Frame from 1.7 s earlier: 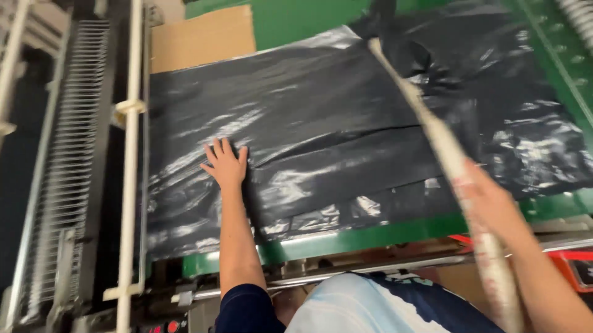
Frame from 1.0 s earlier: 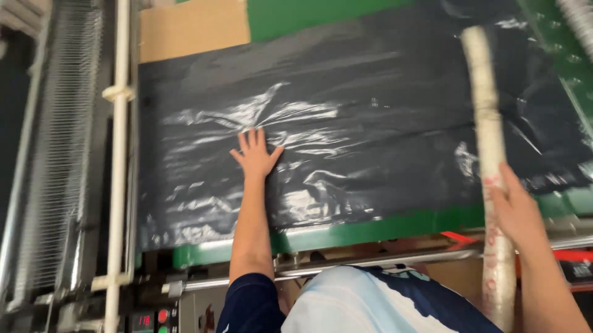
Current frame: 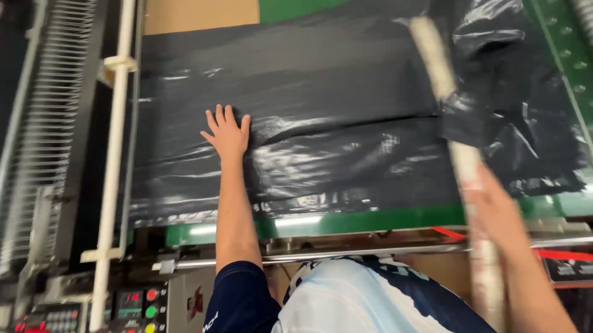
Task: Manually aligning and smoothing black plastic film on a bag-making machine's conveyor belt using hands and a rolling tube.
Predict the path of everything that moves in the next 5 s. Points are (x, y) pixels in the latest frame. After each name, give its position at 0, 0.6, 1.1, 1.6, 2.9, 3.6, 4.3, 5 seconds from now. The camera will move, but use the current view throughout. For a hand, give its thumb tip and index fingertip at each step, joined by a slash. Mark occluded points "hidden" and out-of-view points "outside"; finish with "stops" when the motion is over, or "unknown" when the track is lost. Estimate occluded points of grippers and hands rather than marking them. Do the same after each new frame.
white wrapped tube with red writing: (466, 166) (446, 176) (462, 133) (350, 156) (233, 187) (519, 162) (394, 142) (409, 171)
black plastic film sheets: (352, 116) (349, 125) (343, 120) (354, 117) (327, 123) (347, 126) (344, 121) (358, 121)
left hand: (246, 117)/(228, 108) (295, 125)/(272, 109) (262, 119)/(245, 104) (226, 115)/(207, 108) (159, 153)/(139, 139) (289, 131)/(269, 116) (250, 132)/(237, 118) (238, 129)/(220, 119)
right hand: (472, 193)/(478, 167) (461, 198)/(464, 176) (468, 178)/(474, 148) (378, 193)/(373, 167) (300, 222)/(278, 201) (506, 182)/(521, 160) (413, 185)/(417, 160) (419, 197)/(422, 177)

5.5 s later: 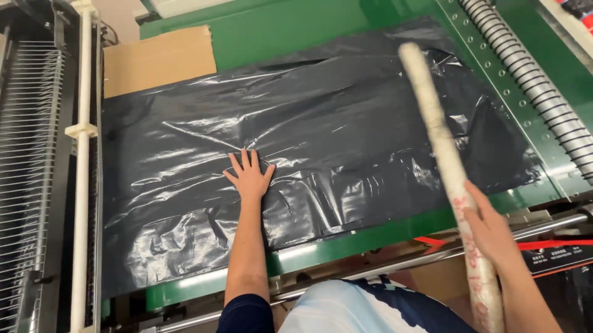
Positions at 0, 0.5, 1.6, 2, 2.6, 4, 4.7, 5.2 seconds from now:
white wrapped tube with red writing: (454, 180) (334, 170) (299, 179) (271, 183) (203, 223) (480, 186) (435, 140) (229, 240)
black plastic film sheets: hidden hidden hidden hidden hidden (320, 160) (304, 155) (304, 155)
left hand: (273, 165)/(253, 151) (226, 168)/(210, 157) (217, 201)/(212, 191) (209, 202)/(204, 189) (161, 215)/(147, 207) (352, 180)/(336, 155) (393, 246)/(393, 220) (163, 230)/(138, 222)
right hand: (468, 208)/(467, 183) (376, 212)/(362, 185) (331, 227)/(328, 195) (310, 234)/(304, 202) (254, 255)/(244, 228) (493, 199)/(490, 178) (447, 185)/(448, 158) (297, 267)/(274, 247)

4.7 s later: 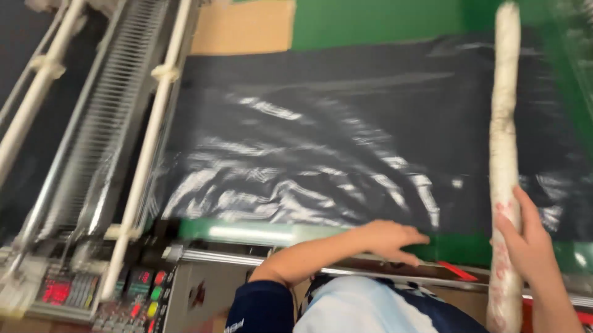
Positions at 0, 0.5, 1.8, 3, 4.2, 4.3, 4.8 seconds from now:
white wrapped tube with red writing: (503, 162) (259, 197) (529, 214) (418, 203) (238, 200) (243, 197) (492, 239)
black plastic film sheets: (371, 139) (371, 139) (384, 145) (386, 148) (349, 144) (349, 144) (389, 144)
left hand: (416, 258)/(425, 233) (208, 172)/(190, 159) (315, 140)/(301, 126) (263, 134)/(250, 124) (185, 166)/(175, 151) (191, 165)/(182, 151) (285, 139)/(268, 125)
right hand: (500, 213)/(513, 186) (312, 243)/(297, 218) (529, 215)/(543, 195) (417, 207)/(420, 190) (278, 233)/(262, 211) (282, 232)/(267, 211) (491, 229)/(500, 221)

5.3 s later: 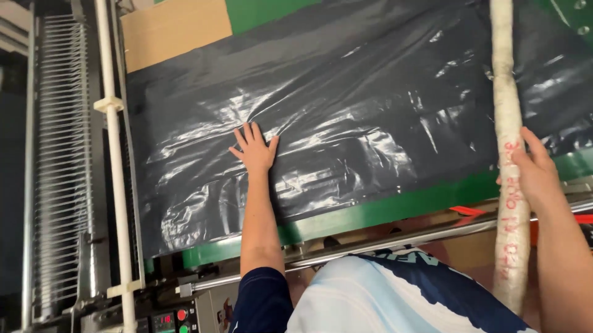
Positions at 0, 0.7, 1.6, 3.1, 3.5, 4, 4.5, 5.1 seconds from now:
white wrapped tube with red writing: (510, 143) (244, 204) (449, 168) (506, 143) (433, 143) (235, 231) (504, 146) (485, 144)
black plastic film sheets: (357, 111) (340, 116) (361, 116) (364, 122) (358, 110) (358, 110) (371, 119) (371, 120)
left hand: (276, 135)/(252, 123) (172, 174)/(153, 164) (294, 135)/(274, 123) (283, 138)/(260, 126) (263, 144)/(246, 132) (161, 188)/(148, 180) (246, 136)/(225, 128) (284, 137)/(261, 124)
right hand: (515, 150)/(523, 126) (296, 225)/(274, 205) (459, 172)/(455, 150) (510, 146)/(513, 122) (431, 152)/(432, 124) (291, 246)/(265, 229) (498, 137)/(504, 127) (477, 142)/(483, 125)

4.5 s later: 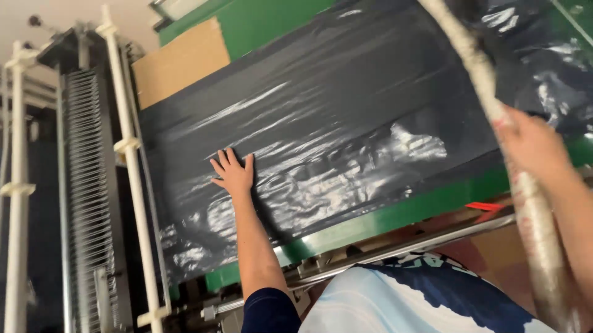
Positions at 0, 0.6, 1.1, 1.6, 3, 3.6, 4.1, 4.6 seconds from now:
white wrapped tube with red writing: (505, 134) (483, 135) (271, 200) (457, 130) (280, 203) (497, 141) (294, 182) (256, 215)
black plastic film sheets: (361, 125) (361, 126) (322, 130) (344, 124) (326, 134) (354, 125) (311, 142) (311, 142)
left hand: (250, 155)/(229, 150) (285, 152)/(263, 142) (197, 190)/(181, 183) (248, 178)/(229, 174) (214, 193)/(196, 191) (272, 176)/(254, 166) (234, 182)/(211, 176) (213, 196)/(193, 191)
right hand: (496, 126)/(503, 115) (474, 134)/(479, 116) (331, 225)/(311, 209) (458, 145)/(459, 123) (331, 229)/(311, 212) (499, 154)/(503, 126) (336, 211)/(320, 189) (311, 240)/(290, 224)

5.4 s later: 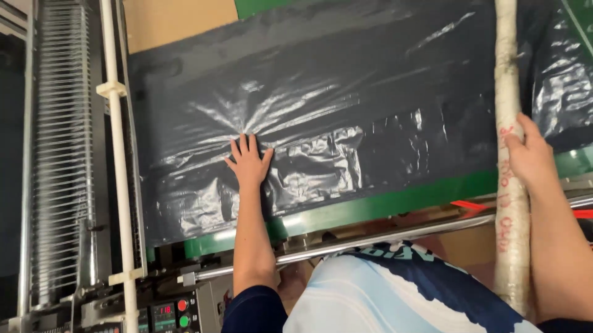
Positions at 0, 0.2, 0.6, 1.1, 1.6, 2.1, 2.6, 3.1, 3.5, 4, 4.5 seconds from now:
white wrapped tube with red writing: (510, 139) (498, 128) (278, 173) (265, 179) (425, 137) (430, 135) (286, 162) (254, 190) (405, 144) (485, 140) (345, 141)
black plastic film sheet: hidden hidden hidden hidden hidden hidden hidden (195, 141) (322, 112) (347, 108) (336, 107)
left hand: (270, 149)/(252, 135) (265, 147)/(247, 135) (212, 148)/(194, 141) (221, 150)/(195, 142) (236, 149)/(215, 138) (244, 149)/(229, 136) (232, 161)/(217, 150) (204, 161)/(186, 158) (257, 148)/(240, 138) (323, 165)/(309, 140) (314, 161)/(309, 143)
right hand: (511, 134)/(521, 114) (499, 131)/(509, 109) (338, 209)/(320, 185) (326, 213)/(308, 191) (420, 164)/(427, 128) (429, 163)/(439, 127) (346, 208)/(333, 184) (317, 219)/(298, 198) (414, 164)/(412, 141) (487, 163)/(497, 135) (367, 167)/(365, 139)

